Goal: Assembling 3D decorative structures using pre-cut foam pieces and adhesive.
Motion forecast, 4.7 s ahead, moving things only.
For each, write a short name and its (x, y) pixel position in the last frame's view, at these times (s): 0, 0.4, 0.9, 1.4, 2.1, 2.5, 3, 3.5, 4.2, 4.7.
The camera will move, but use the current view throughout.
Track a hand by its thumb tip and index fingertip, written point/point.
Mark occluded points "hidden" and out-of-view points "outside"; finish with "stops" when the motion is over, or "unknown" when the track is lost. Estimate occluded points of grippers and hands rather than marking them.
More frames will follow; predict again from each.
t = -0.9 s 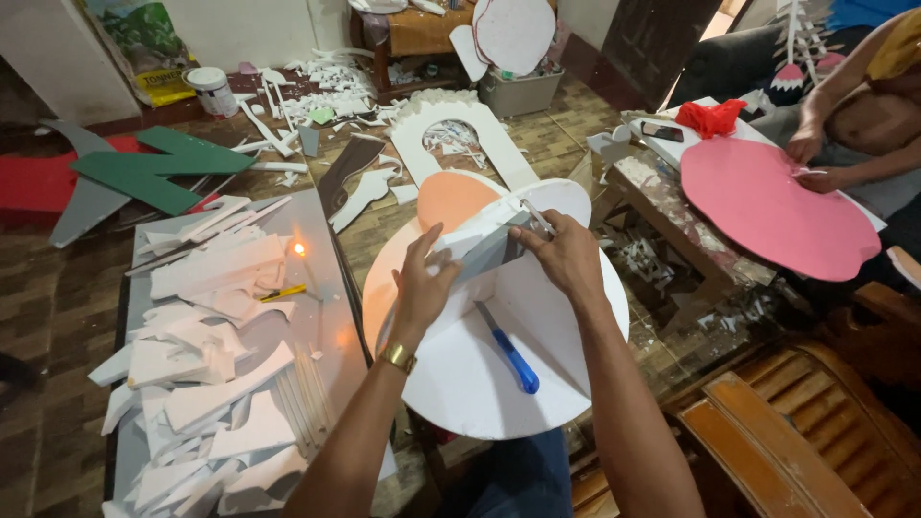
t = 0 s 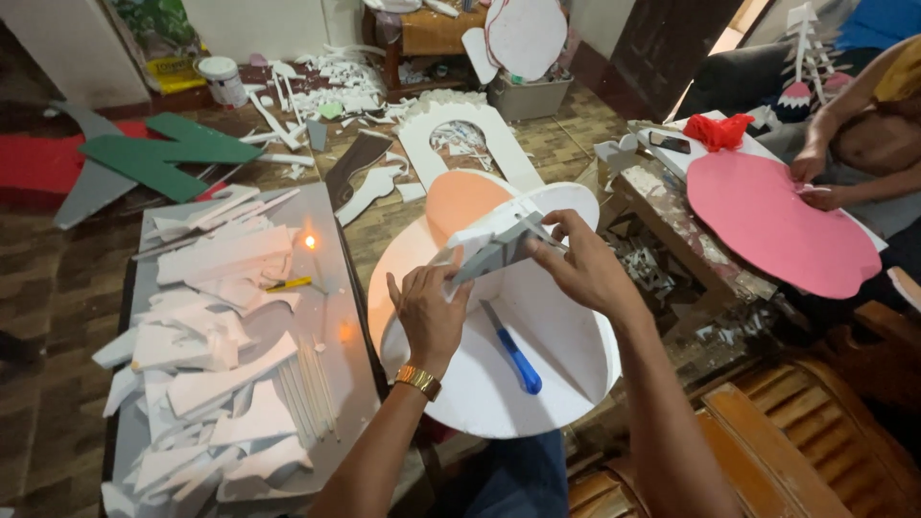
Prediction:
round white foam structure with fins: (497, 307) (489, 308) (488, 309) (491, 308) (490, 306) (497, 302) (502, 302) (502, 305) (511, 309) (515, 310)
translucent glue stick: (544, 235) hidden hidden hidden hidden hidden hidden hidden (418, 471) (406, 491)
left hand: (470, 283)/(458, 275) (470, 286)/(458, 275) (471, 287)/(462, 276) (470, 291)/(462, 277) (471, 285)/(462, 271) (483, 273)/(457, 244) (477, 272)/(460, 253) (472, 275)/(455, 254) (476, 277)/(447, 239) (467, 272)/(445, 245)
right hand: (533, 246)/(549, 226) (508, 248)/(511, 246) (496, 250)/(504, 248) (503, 260)/(501, 262) (524, 284)/(517, 262) (504, 326)/(494, 267) (502, 311)/(491, 258) (494, 311)/(473, 268) (426, 481)/(428, 486) (410, 501)/(420, 507)

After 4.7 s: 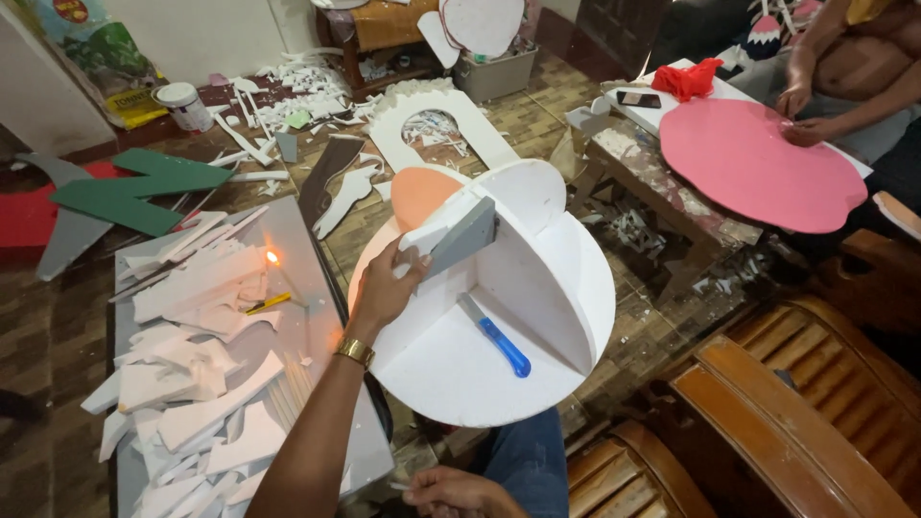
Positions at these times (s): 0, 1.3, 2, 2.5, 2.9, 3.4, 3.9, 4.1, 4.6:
translucent glue stick: (401, 486) (403, 486) (408, 478) (411, 473) stops
left hand: (427, 262)/(404, 238) (421, 263)/(399, 217) (445, 266)/(413, 235) (373, 292)/(371, 293) (432, 286)/(428, 261) (432, 278)/(432, 249) (435, 279)/(411, 248) (405, 285)/(397, 290) (442, 268)/(399, 239)

